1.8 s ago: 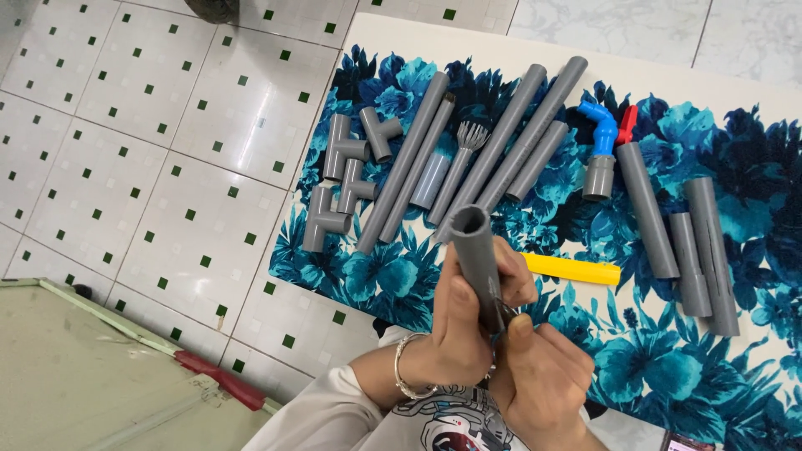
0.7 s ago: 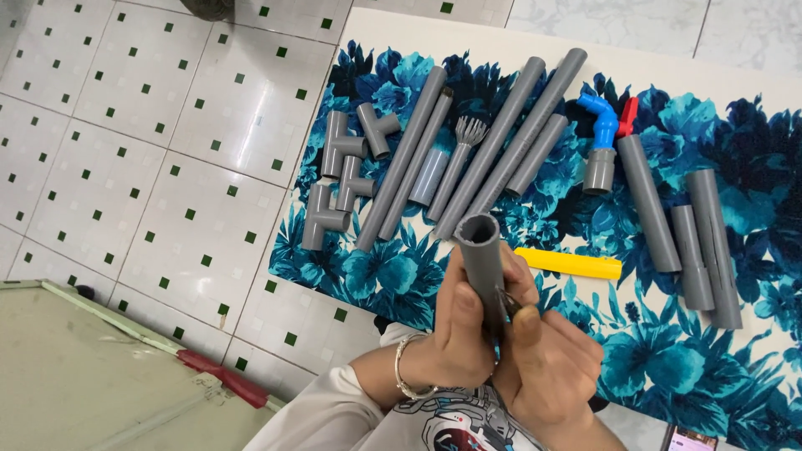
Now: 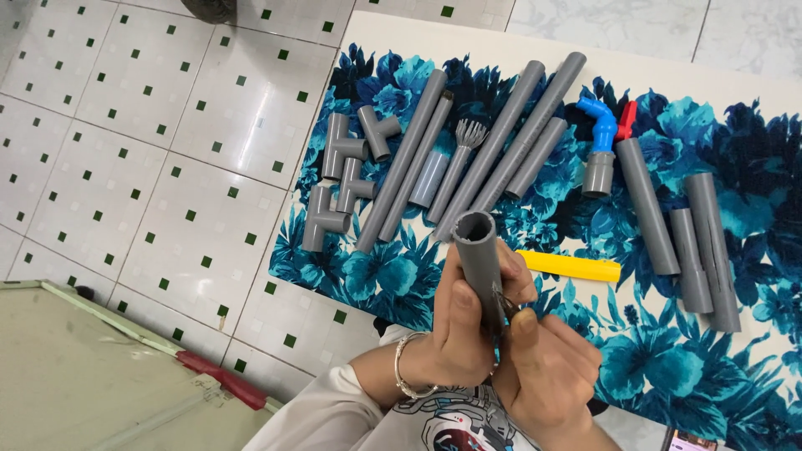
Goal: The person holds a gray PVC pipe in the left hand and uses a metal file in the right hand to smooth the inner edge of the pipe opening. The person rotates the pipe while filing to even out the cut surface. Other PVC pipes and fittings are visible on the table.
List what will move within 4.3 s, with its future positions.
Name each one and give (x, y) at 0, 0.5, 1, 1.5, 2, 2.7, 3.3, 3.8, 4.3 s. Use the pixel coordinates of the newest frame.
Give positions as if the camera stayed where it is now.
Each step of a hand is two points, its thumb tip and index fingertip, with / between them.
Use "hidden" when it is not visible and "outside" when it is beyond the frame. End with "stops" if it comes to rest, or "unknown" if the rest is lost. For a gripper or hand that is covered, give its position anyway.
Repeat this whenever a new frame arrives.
gray PVC pipe with scratch marks: (482, 271) (482, 274) (482, 273) (489, 274) (485, 268) (480, 262) (485, 250) stops
left hand: (466, 289)/(509, 272) (467, 295)/(513, 276) (465, 294)/(511, 276) (471, 293)/(516, 275) (468, 287)/(513, 270) (462, 276)/(511, 265) (467, 261)/(519, 253) (462, 268)/(512, 256) (465, 270)/(514, 260)

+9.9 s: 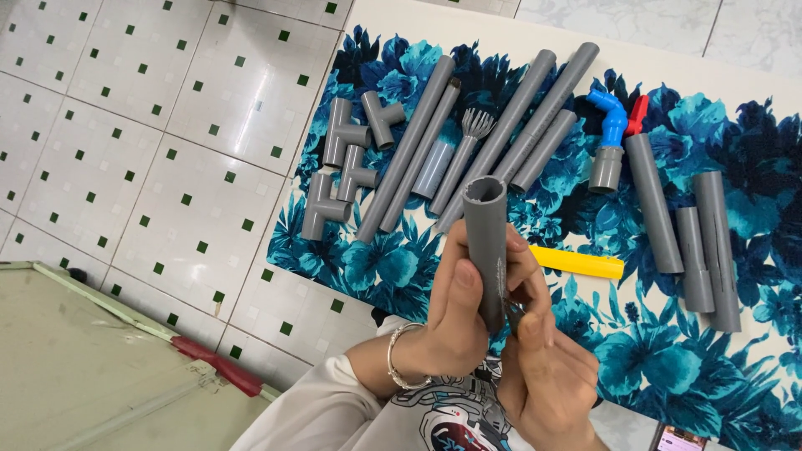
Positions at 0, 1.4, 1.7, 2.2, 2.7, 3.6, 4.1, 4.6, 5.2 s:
left hand: (472, 269)/(516, 247) (474, 279)/(522, 261) (467, 272)/(519, 252) (469, 275)/(520, 250) (473, 282)/(522, 259) (472, 288)/(519, 262) (467, 281)/(515, 255) (468, 283)/(518, 260) (464, 261)/(519, 250)
right hand: (512, 333)/(532, 313) (511, 341)/(544, 308) (507, 330)/(542, 290) (511, 333)/(545, 296) (513, 338)/(547, 304) (512, 340)/(544, 305) (513, 335)/(544, 300) (514, 343)/(546, 309) (520, 348)/(553, 305)

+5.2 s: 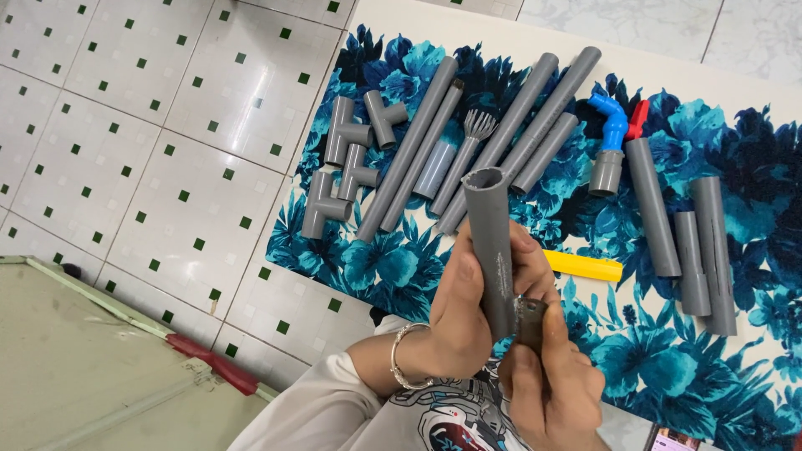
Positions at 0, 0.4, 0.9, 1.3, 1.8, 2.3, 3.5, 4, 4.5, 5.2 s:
gray PVC pipe with scratch marks: (493, 251) (495, 254) (496, 247) (499, 255) (505, 260) (500, 267) (509, 241) stops
small flat metal file blade: (530, 321) (523, 317) (533, 320) (526, 314) (532, 313) (523, 315) (540, 290) (540, 298) (540, 296) (535, 302)
left hand: (471, 260)/(525, 250) (475, 263)/(527, 251) (475, 254)/(528, 248) (480, 271)/(526, 251) (488, 277)/(534, 257) (484, 281)/(528, 267) (496, 265)/(539, 242) (495, 266)/(538, 246) (492, 269)/(536, 246) (489, 270)/(535, 246)
right hand: (521, 348)/(554, 305) (516, 342)/(546, 304) (527, 344)/(561, 307) (518, 339)/(551, 299) (523, 338)/(557, 300) (515, 339)/(550, 297) (528, 317)/(565, 281) (528, 322)/(565, 291) (515, 316)/(569, 289) (518, 323)/(554, 304)

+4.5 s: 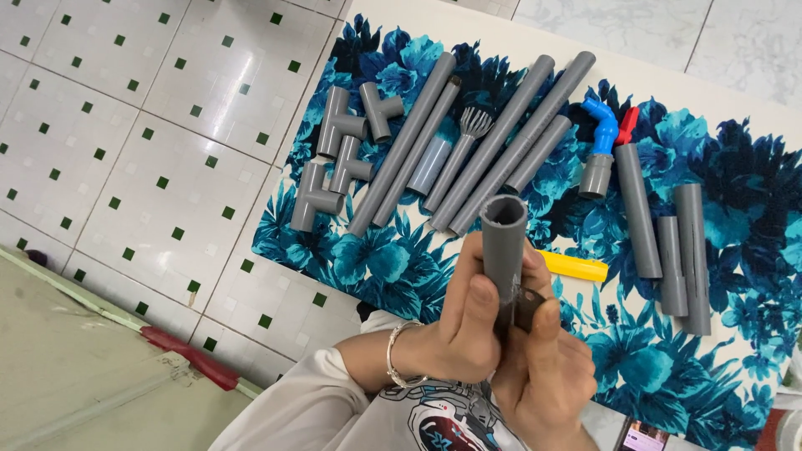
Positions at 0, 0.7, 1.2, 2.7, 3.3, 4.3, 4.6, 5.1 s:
gray PVC pipe with scratch marks: (503, 262) (498, 262) (490, 273) (498, 272) (498, 273) (502, 269) (506, 274) (511, 274)
small flat metal file blade: (528, 308) (522, 314) (508, 330) (519, 326) (518, 323) (520, 324) (524, 323) (528, 321)
left hand: (487, 286)/(528, 262) (484, 287)/(528, 263) (471, 291)/(527, 281) (481, 296)/(526, 269) (478, 293)/(527, 266) (481, 290)/(526, 265) (490, 296)/(529, 272) (494, 297)/(533, 273)
right hand: (501, 327)/(556, 304) (503, 333)/(542, 317) (503, 344)/(527, 331) (507, 335)/(546, 313) (506, 333)/(544, 312) (504, 337)/(544, 312) (506, 338)/(552, 314) (509, 326)/(563, 303)

